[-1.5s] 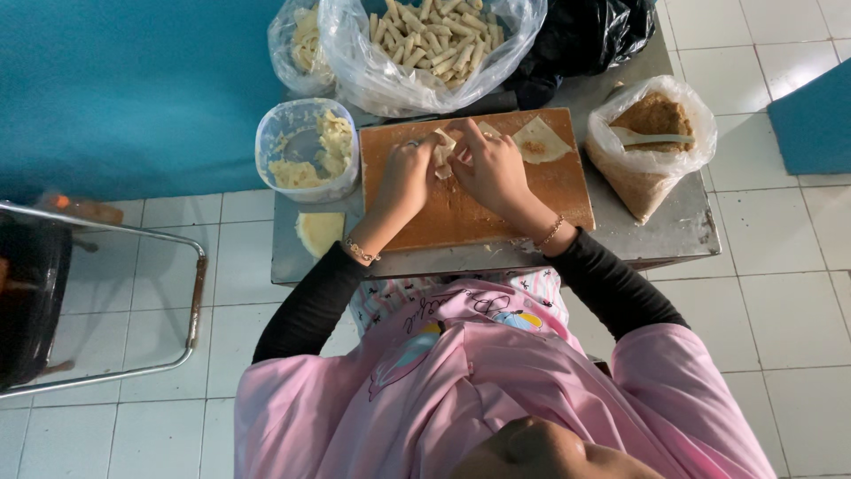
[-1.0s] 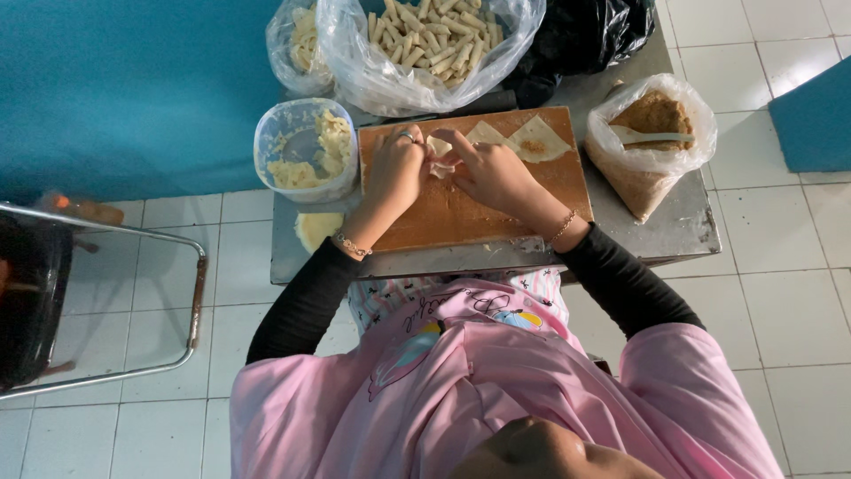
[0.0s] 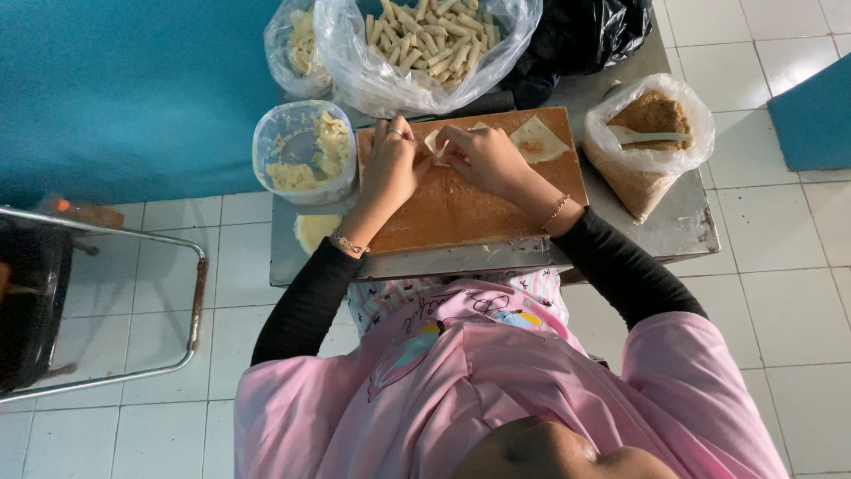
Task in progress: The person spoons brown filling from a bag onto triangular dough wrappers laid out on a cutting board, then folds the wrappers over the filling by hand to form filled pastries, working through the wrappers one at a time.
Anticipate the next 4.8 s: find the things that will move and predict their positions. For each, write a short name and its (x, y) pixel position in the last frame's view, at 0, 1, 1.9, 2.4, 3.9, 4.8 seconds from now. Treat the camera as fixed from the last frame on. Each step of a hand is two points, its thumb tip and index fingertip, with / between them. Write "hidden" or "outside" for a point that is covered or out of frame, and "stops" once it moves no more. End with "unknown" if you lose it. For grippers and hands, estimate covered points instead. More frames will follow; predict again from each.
filled dough wrapper: (435, 146) (434, 142) (435, 139) (432, 129) (427, 137) hidden
filled dough wrapper: (479, 128) hidden hidden hidden hidden (487, 146)
left hand: (432, 163)/(426, 159) (420, 159)/(427, 158) (411, 158)/(430, 132) (417, 145)/(427, 122) (404, 141)/(403, 127) (458, 152)/(458, 144)
right hand: (446, 159)/(443, 144) (445, 157)/(443, 153) (450, 152)/(438, 143) (446, 144)/(439, 128) (438, 137)/(442, 131) (511, 154)/(521, 146)

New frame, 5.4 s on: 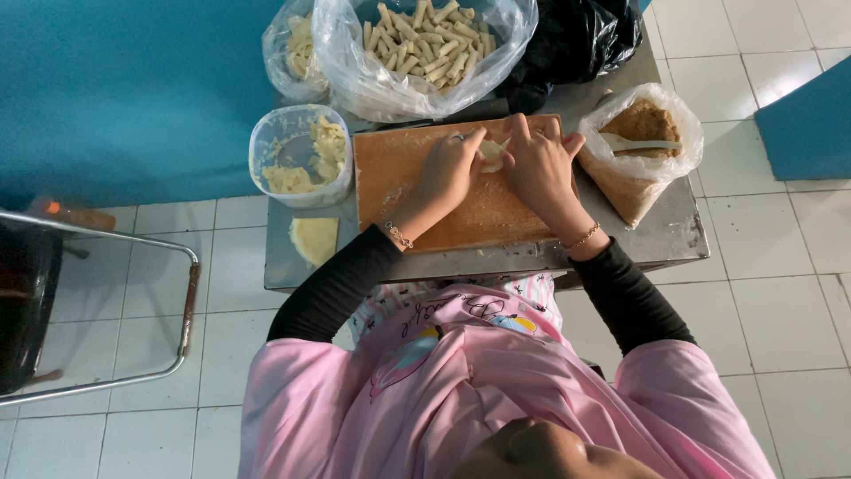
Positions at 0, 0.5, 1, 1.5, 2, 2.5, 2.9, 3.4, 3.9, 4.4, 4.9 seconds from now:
filled dough wrapper: (492, 156) (481, 153) (479, 151) (477, 145) (476, 142) (474, 140) (474, 139) (475, 138) (473, 131) (469, 121) hidden
left hand: (475, 154)/(485, 131) (471, 157)/(484, 133) (476, 176)/(471, 161) (477, 160)/(470, 159) (470, 158)/(465, 157) (464, 147)/(462, 143) (473, 151)/(467, 148) (471, 138)/(466, 129) (463, 141)/(465, 123) (453, 141)/(461, 125) (460, 180)/(463, 172)
right hand: (506, 156)/(510, 130) (490, 148)/(497, 116) (490, 171)/(489, 124) (489, 152)/(485, 140) (488, 155)/(484, 152) (485, 151)/(484, 147) (484, 150)/(485, 147) (489, 147)/(478, 141) (490, 148)/(476, 132) (473, 122)/(473, 122) (460, 88)/(449, 47)

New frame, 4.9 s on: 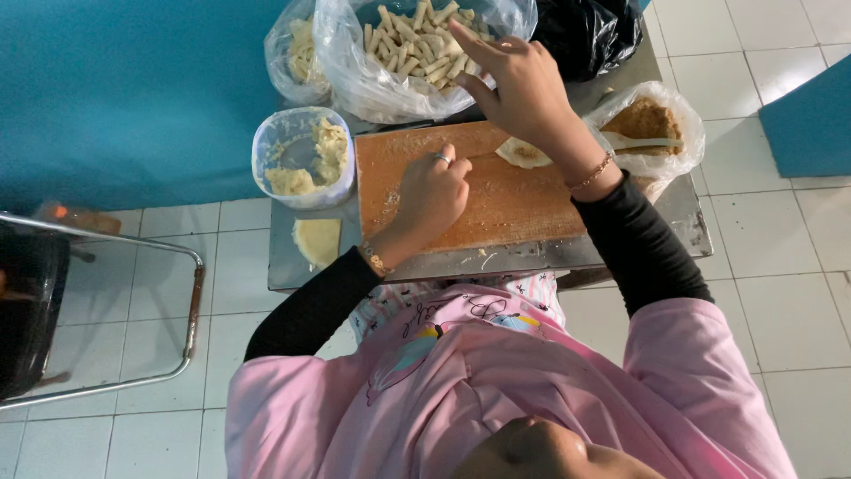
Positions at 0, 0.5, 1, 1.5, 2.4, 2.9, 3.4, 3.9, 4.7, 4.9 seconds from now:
filled dough wrapper: (523, 154) (534, 148) (533, 146) (537, 143) (535, 137) (531, 134) (533, 132) (532, 130) (534, 127) (537, 124)
left hand: (462, 180)/(465, 173) (504, 153)/(497, 146) (505, 144)/(513, 134) (520, 148)/(535, 134) (527, 153)/(524, 149) (524, 145)/(516, 139) (525, 153)/(516, 148) (514, 143)/(511, 145) (510, 148)/(519, 121) (508, 144)/(518, 117)
right hand: (460, 89)/(450, 48) (560, 142)/(563, 133) (547, 155)/(561, 147) (542, 153)/(560, 116) (530, 169)/(534, 121) (528, 149)/(538, 144) (534, 160)/(536, 146) (538, 149)/(534, 144) (536, 149)/(532, 141) (538, 145)/(530, 134)

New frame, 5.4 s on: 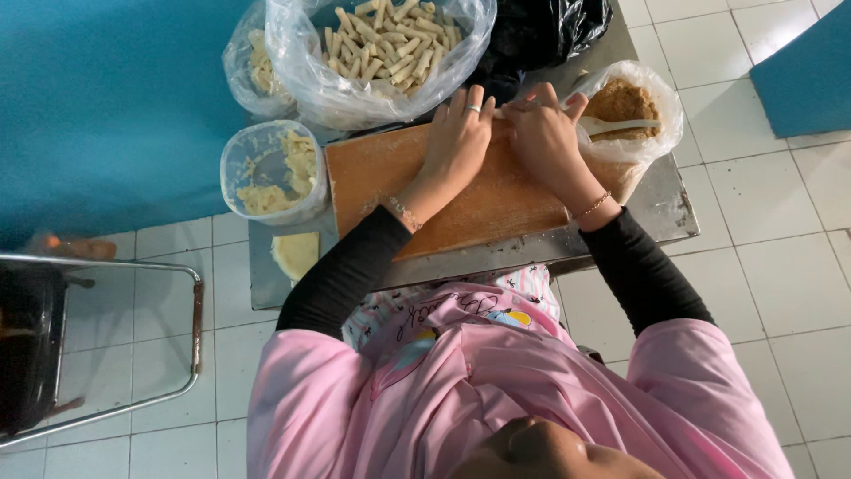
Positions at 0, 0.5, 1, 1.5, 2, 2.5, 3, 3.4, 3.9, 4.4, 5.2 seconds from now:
filled dough wrapper: (499, 114) (471, 143) hidden hidden hidden hidden hidden hidden hidden hidden hidden
stack of triangular dough wrappers: (295, 254) (295, 254) (306, 256) (328, 247) (437, 220) (443, 215) (448, 212) (442, 210) (443, 222) stops
triangular dough wrapper: hidden hidden hidden hidden hidden hidden hidden hidden (482, 204) (527, 190) (527, 195)
left hand: (482, 123)/(491, 97) (291, 250)/(295, 231) (303, 255)/(280, 241) (326, 243)/(306, 237) (437, 239)/(427, 228) (442, 241)/(434, 233) (446, 238)/(442, 236) (446, 239)/(441, 234) (417, 227)/(411, 240) (425, 227)/(427, 238) (456, 247)/(440, 238)
right hand: (514, 128)/(508, 117) (480, 154)/(473, 144) (419, 172)/(402, 112) (396, 246)/(387, 230) (447, 252)/(449, 224) (447, 247)/(449, 232) (456, 229)/(456, 226) (448, 238)/(449, 223) (515, 180)/(512, 185) (525, 201)/(534, 189) (460, 243)/(457, 230)

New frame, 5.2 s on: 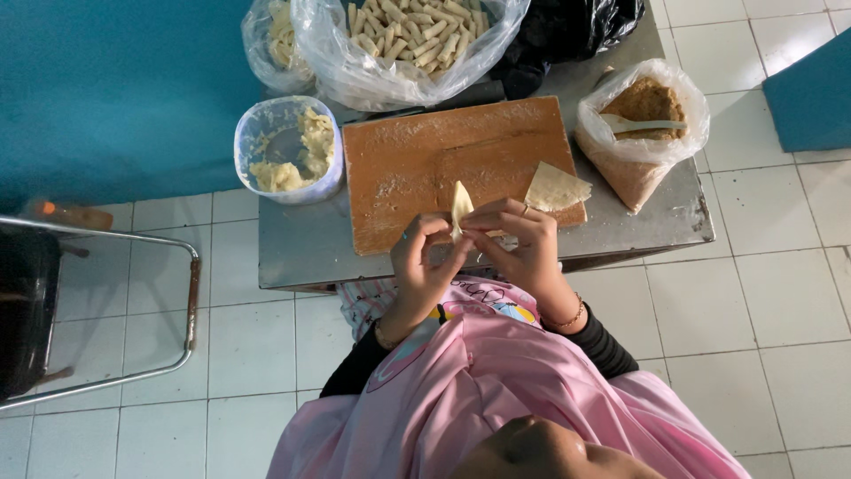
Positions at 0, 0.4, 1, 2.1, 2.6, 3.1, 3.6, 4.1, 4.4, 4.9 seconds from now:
stack of triangular dough wrappers: (461, 209) (453, 215) (437, 207) (455, 199) (455, 202) (455, 217) (408, 207) (411, 208) (446, 203) (449, 221)
triangular dough wrapper: hidden (477, 201) (556, 165) (500, 185) stops
triangular dough wrapper: hidden hidden hidden hidden (464, 222) (500, 191) (573, 163) (461, 185) stops
left hand: (466, 239)/(450, 228) (438, 226)/(429, 233) (415, 222)/(403, 231) (450, 230)/(453, 226) (454, 229)/(442, 233) (427, 224)/(416, 234) (387, 214)/(377, 223) (403, 215)/(391, 225) (442, 224)/(444, 221) (438, 224)/(422, 219)
right hand: (471, 235)/(469, 222) (499, 192)/(493, 191) (602, 156)/(599, 150) (460, 235)/(469, 216) (476, 220)/(473, 216) (539, 176)/(532, 182) (606, 150)/(597, 160) (453, 214)/(454, 201) (452, 234)/(461, 214) (483, 205)/(480, 205)

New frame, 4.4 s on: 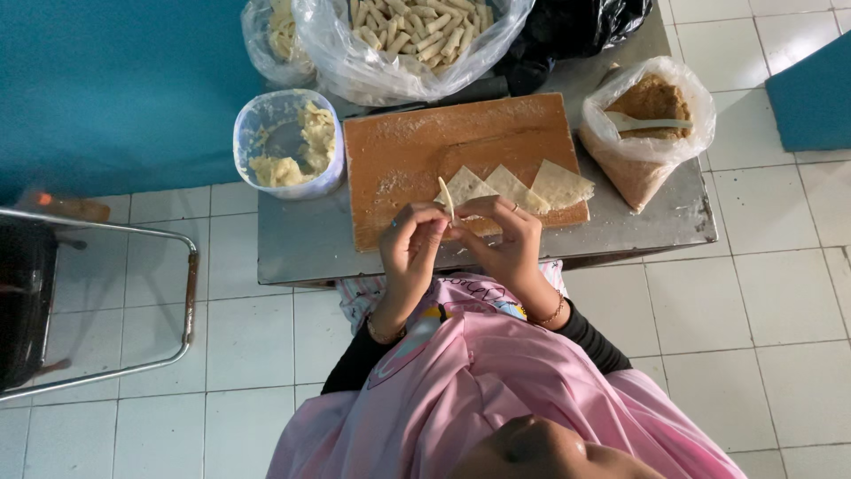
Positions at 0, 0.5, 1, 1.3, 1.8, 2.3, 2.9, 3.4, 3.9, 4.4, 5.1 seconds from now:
stack of triangular dough wrappers: (447, 200) (449, 218) (390, 203) (383, 199) (411, 201) (430, 199) (446, 197) (446, 209) (477, 196) (437, 216) (397, 210)
triangular dough wrapper: hidden (472, 211) (517, 166) (428, 190) stops
triangular dough wrapper: hidden hidden hidden hidden hidden hidden hidden hidden hidden (475, 209) (546, 109)
left hand: (443, 221)/(445, 218) (439, 221)/(423, 216) (369, 206)/(352, 208) (365, 203)/(347, 194) (400, 210)/(390, 197) (425, 217)/(414, 198) (448, 225)/(446, 221) (413, 204)/(420, 200) (390, 198)/(400, 204) (430, 217)/(418, 222) (391, 207)/(387, 203)
right hand: (453, 231)/(462, 211) (485, 202)/(482, 202) (523, 172)/(520, 171) (421, 220)/(421, 213) (429, 226)/(435, 200) (434, 233)/(440, 207) (445, 230)/(451, 213) (478, 204)/(473, 205) (516, 184)/(513, 184) (506, 195)/(500, 196) (550, 110)/(550, 113)

